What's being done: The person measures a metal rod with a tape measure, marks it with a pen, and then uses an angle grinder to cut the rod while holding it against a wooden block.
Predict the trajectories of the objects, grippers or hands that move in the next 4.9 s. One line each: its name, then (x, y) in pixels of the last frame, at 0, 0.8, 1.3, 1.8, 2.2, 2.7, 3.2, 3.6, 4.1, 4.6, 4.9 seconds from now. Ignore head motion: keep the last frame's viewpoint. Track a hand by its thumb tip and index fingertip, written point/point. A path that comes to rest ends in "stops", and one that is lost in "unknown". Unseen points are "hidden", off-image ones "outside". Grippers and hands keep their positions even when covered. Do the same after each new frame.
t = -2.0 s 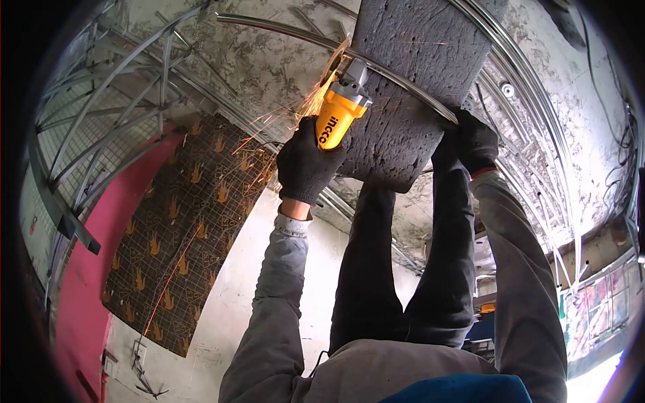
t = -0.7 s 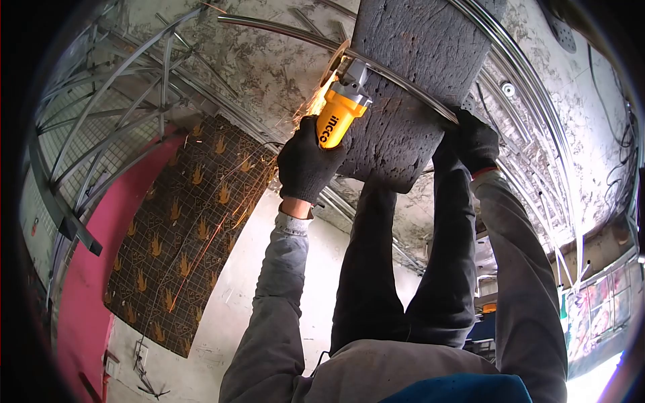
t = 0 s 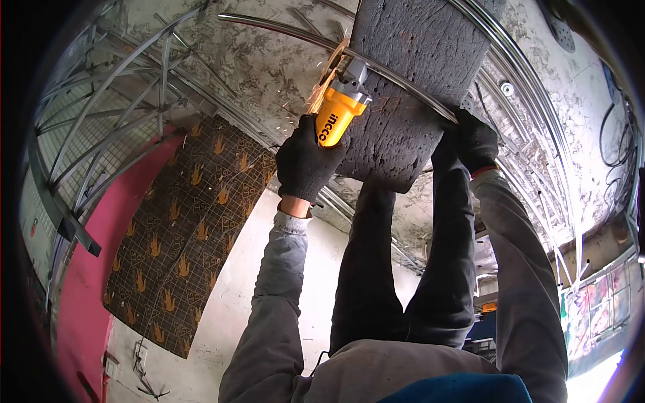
yellow angle grinder: (341, 104) (341, 106) (340, 105) (336, 111) (302, 154) (325, 130) (328, 118) (330, 118) (328, 120) (272, 171) (244, 158)
curved steel rod: (432, 102) (433, 103) (434, 104) (449, 114) (448, 125) (454, 137) (448, 134) (444, 135) (445, 136) (484, 172) (536, 218)
left hand: (338, 142)/(318, 126) (341, 145)/(317, 130) (339, 143)/(316, 130) (336, 148)/(316, 137) (313, 193)/(293, 180) (324, 171)/(306, 153) (322, 156)/(305, 145) (327, 158)/(307, 148) (330, 154)/(305, 151) (291, 204)/(267, 183) (252, 185)/(244, 175)
right hand: (444, 124)/(448, 110) (440, 122)/(449, 111) (440, 123)/(450, 112) (441, 123)/(453, 113) (449, 136)/(452, 125) (455, 152)/(457, 142) (447, 146)/(451, 139) (444, 147)/(447, 134) (446, 149)/(449, 131) (452, 135)/(460, 121) (506, 189)/(514, 183)

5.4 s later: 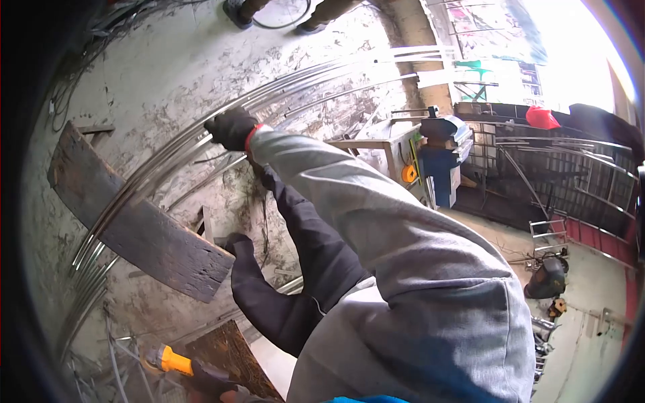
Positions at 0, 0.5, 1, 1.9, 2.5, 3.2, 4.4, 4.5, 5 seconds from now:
yellow angle grinder: (171, 360) (175, 348) (172, 339) (167, 319) (181, 328) (208, 354) (173, 298) (170, 290) (160, 272)
curved steel rod: (257, 103) (331, 43) (383, 43) (344, 44) (339, 47) hidden hidden hidden hidden
curved steel rod: hidden hidden hidden hidden (349, 60) (236, 103) (160, 217) stops
left hand: (189, 361)/(189, 363) (196, 328)/(197, 332) (189, 282)/(190, 289) (183, 309)/(190, 312) (169, 313)/(179, 315) (223, 343)/(231, 346) (192, 306)/(181, 312) (188, 298)/(177, 304) (177, 281)/(169, 287)
right hand: (212, 142)/(213, 132) (288, 52)/(291, 43) (357, 48)/(358, 49) (325, 54)/(324, 47) (360, 56)/(362, 57) (271, 87)/(262, 78) (164, 219)/(167, 208) (168, 222)/(172, 212) (167, 225)/(170, 210)

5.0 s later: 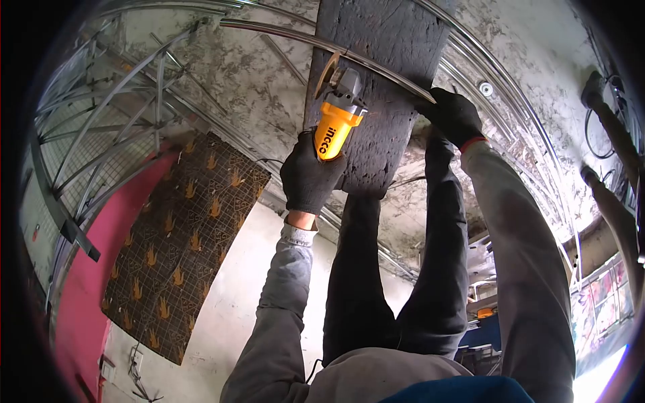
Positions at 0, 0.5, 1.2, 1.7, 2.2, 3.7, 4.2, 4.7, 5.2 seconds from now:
yellow angle grinder: (338, 116) (343, 110) (343, 109) (342, 110) (342, 109) (344, 109) (344, 110) (346, 104) (344, 110)
left hand: (340, 153)/(320, 140) (344, 148)/(324, 131) (344, 148)/(324, 129) (345, 148)/(321, 131) (346, 148)/(321, 129) (344, 149)/(324, 131) (347, 149)/(323, 131) (344, 146)/(323, 126) (344, 149)/(323, 135)

